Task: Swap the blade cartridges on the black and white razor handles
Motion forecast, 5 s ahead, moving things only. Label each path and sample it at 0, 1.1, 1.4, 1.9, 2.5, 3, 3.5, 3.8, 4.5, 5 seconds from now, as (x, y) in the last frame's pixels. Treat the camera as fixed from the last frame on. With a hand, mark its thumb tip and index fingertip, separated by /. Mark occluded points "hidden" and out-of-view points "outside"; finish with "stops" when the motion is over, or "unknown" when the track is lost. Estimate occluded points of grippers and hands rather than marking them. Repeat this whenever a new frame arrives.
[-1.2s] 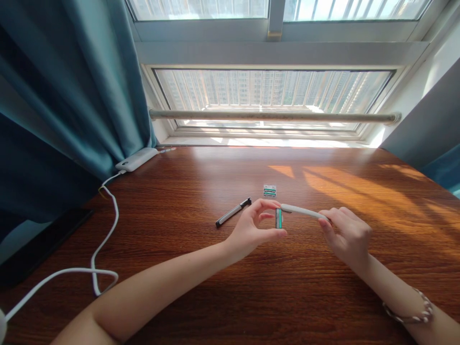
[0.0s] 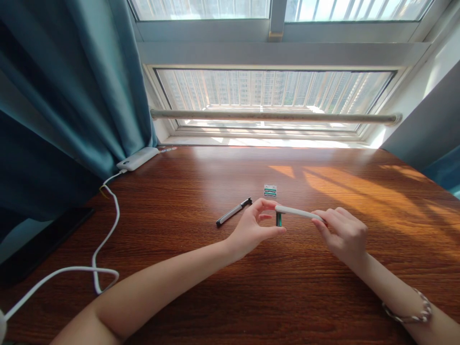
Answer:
green and black blade cartridge: (279, 218) (278, 217) (279, 213) (289, 231) (292, 235) (292, 237) (287, 229) (275, 208) stops
left hand: (287, 231)/(280, 210) (287, 229)/(279, 209) (286, 229)/(280, 209) (294, 248)/(295, 225) (296, 253)/(297, 234) (291, 241)/(299, 243) (288, 232)/(293, 233) (278, 215)/(279, 210) (278, 216)/(279, 209) (275, 213)/(275, 210)
right hand: (315, 221)/(313, 217) (315, 221)/(314, 218) (314, 224)/(313, 220) (299, 230)/(298, 237) (296, 236)/(296, 240) (296, 237)/(296, 242) (309, 223)/(296, 220) (318, 219)/(312, 206) stops

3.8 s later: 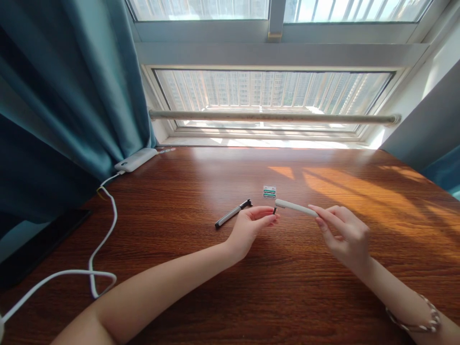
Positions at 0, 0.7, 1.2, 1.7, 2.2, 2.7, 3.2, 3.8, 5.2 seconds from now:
white toothbrush: (304, 210) (305, 209) (303, 211) (300, 219) (304, 217) (298, 220) (299, 214) (301, 212) (304, 210)
green and black blade cartridge: (275, 210) (275, 211) (272, 210) (263, 210) (267, 210) (270, 212) (269, 212) (269, 214) (274, 214)
left hand: (277, 218)/(278, 212) (277, 218)/(279, 211) (274, 215)/(275, 212) (271, 213)/(274, 214) (267, 207)/(270, 215) (268, 204)/(273, 216) (268, 203)/(273, 219) (270, 205)/(274, 221) (278, 217)/(280, 215)
right hand: (318, 221)/(312, 208) (319, 221)/(312, 209) (317, 222)/(311, 210) (315, 228)/(307, 216) (318, 226)/(309, 215) (313, 229)/(305, 216) (314, 224)/(306, 213) (315, 223)/(308, 211) (317, 222)/(311, 209)

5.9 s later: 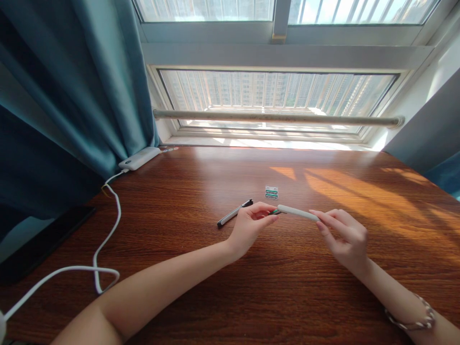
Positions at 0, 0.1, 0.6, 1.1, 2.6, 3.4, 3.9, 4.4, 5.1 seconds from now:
left hand: (280, 217)/(280, 213) (279, 217)/(279, 212) (275, 213)/(275, 210) (278, 215)/(278, 211) (272, 208)/(276, 211) (275, 210)/(279, 212) (276, 212)/(280, 216) (280, 218)/(276, 216) (278, 218)/(278, 213)

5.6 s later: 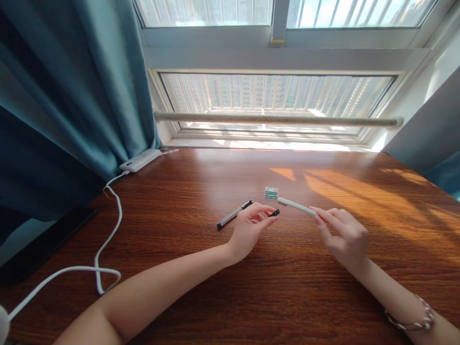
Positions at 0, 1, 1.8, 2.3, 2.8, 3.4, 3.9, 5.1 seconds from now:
white toothbrush: (305, 209) (301, 217) (299, 221) (303, 213) (304, 211) (303, 214) (303, 216) (299, 219)
left hand: (277, 219)/(276, 214) (273, 214)/(273, 212) (272, 209)/(274, 213) (272, 208)/(276, 212) (275, 211)/(279, 213) (275, 214)/(276, 210) (275, 217)/(275, 214) (283, 228)/(280, 224)

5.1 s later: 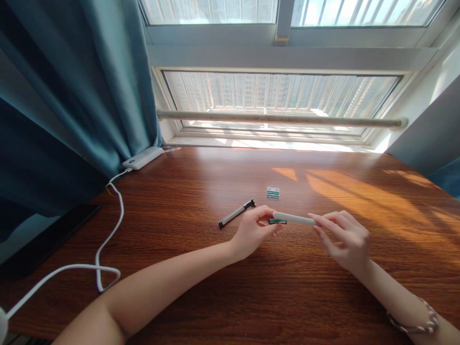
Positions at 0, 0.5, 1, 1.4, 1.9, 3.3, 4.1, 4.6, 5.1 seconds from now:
green and black blade cartridge: (277, 221) (275, 218) (278, 228) (275, 225) (273, 223) hidden hidden (272, 190) (267, 187)
left hand: (286, 228)/(283, 223) (284, 222)/(279, 218) (282, 232)/(284, 229) (279, 227)/(279, 225) (276, 225)/(276, 223) (279, 221)/(273, 198) (275, 218)/(278, 206) (270, 210)/(275, 203) (261, 196)/(261, 194)
right hand: (318, 228)/(311, 217) (319, 227)/(313, 215) (315, 223)/(308, 213) (314, 222)/(310, 220) (309, 222)/(304, 217) (282, 193)/(280, 192) (277, 193)/(276, 184) (274, 204)/(270, 183) (271, 205)/(273, 173)

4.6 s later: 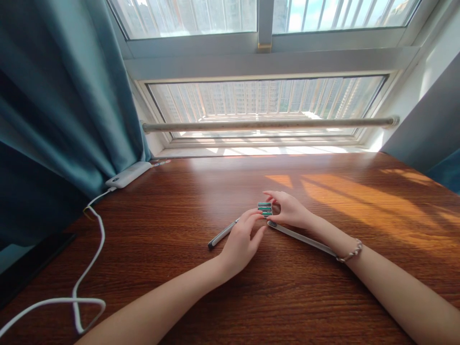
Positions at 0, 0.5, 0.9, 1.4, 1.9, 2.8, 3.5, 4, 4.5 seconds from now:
green and black blade cartridge: (265, 214) (260, 216) (260, 214) (259, 215) (259, 215) (254, 209) (265, 231) (277, 251) (278, 251)
left hand: (263, 227)/(268, 218) (252, 212)/(253, 209) (255, 216)/(253, 215) (254, 215)/(254, 211) (259, 220)/(257, 213) (252, 210)/(252, 213) (264, 229)/(261, 230) (277, 250)/(273, 251) (285, 269)/(276, 240)
right hand: (269, 218)/(263, 194) (265, 221)/(263, 186) (265, 219)/(264, 185) (265, 220)/(264, 185) (264, 220)/(263, 185) (267, 210)/(269, 183) (267, 246)/(262, 218) (279, 258)/(277, 237) (281, 265)/(276, 239)

